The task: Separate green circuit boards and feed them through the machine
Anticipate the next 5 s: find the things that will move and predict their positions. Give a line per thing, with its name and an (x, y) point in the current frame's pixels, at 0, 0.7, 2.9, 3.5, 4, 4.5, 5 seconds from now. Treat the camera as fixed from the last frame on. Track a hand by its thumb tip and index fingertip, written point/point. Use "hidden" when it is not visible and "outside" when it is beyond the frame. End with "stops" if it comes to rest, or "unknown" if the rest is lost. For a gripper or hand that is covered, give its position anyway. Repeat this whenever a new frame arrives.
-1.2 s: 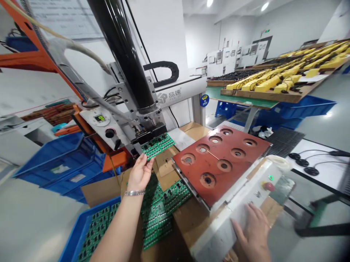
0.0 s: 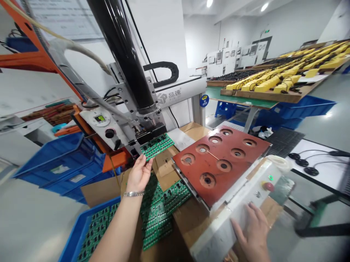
green circuit board: (157, 146) (125, 216) hidden hidden hidden hidden hidden
green circuit board: hidden hidden hidden (135, 185) (175, 144) (178, 140) (178, 141)
left hand: (143, 155)/(142, 152) (106, 235)/(106, 229) unknown

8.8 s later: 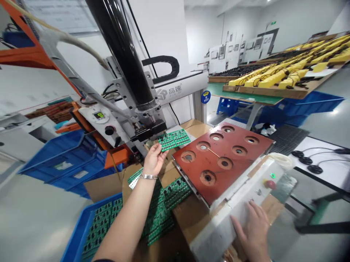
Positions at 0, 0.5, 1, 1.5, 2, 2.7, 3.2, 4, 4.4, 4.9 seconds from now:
green circuit board: (174, 140) (173, 139) (171, 137) (172, 136) (171, 137) (167, 142) (164, 143) stops
left hand: (160, 145)/(159, 144) (158, 144)/(158, 144) (156, 142)/(157, 142) (157, 141)/(157, 139) (157, 142)/(157, 141) (154, 148)/(152, 147) (151, 149)/(150, 149) (150, 151)/(148, 150) (151, 149)/(149, 148) (148, 147)/(148, 146)

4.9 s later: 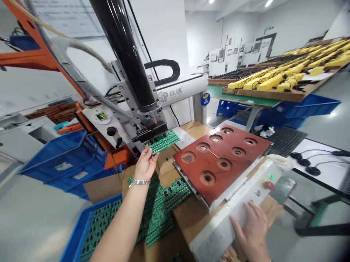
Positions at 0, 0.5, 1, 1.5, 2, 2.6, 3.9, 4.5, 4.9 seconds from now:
green circuit board: (164, 142) (165, 142) (163, 143) (161, 145) (162, 146) (160, 146) (160, 143) (159, 145) (152, 157)
left hand: (149, 148)/(149, 147) (151, 147)/(150, 147) (148, 149)/(148, 148) (146, 151)/(146, 151) (146, 153)/(146, 152) (145, 152)/(145, 151) (147, 151)/(145, 151) (146, 153)/(144, 153) (139, 168)/(137, 167)
right hand: (232, 218)/(244, 204) (232, 218)/(243, 203) (233, 218)/(244, 203) (232, 218)/(244, 203) (232, 218)/(243, 204) (232, 218)/(243, 203) (232, 218)/(243, 203) (232, 217)/(244, 203) (253, 204)/(258, 190)

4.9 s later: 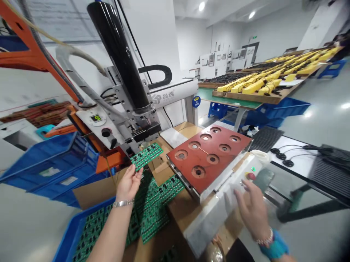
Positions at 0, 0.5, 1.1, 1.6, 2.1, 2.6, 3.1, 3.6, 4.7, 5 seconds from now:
green circuit board: (147, 156) (84, 261) outside hidden hidden hidden hidden hidden hidden hidden
thin wooden stick: (204, 150) (205, 186) outside outside outside outside outside outside outside outside
left hand: (134, 167)/(132, 166) outside unknown

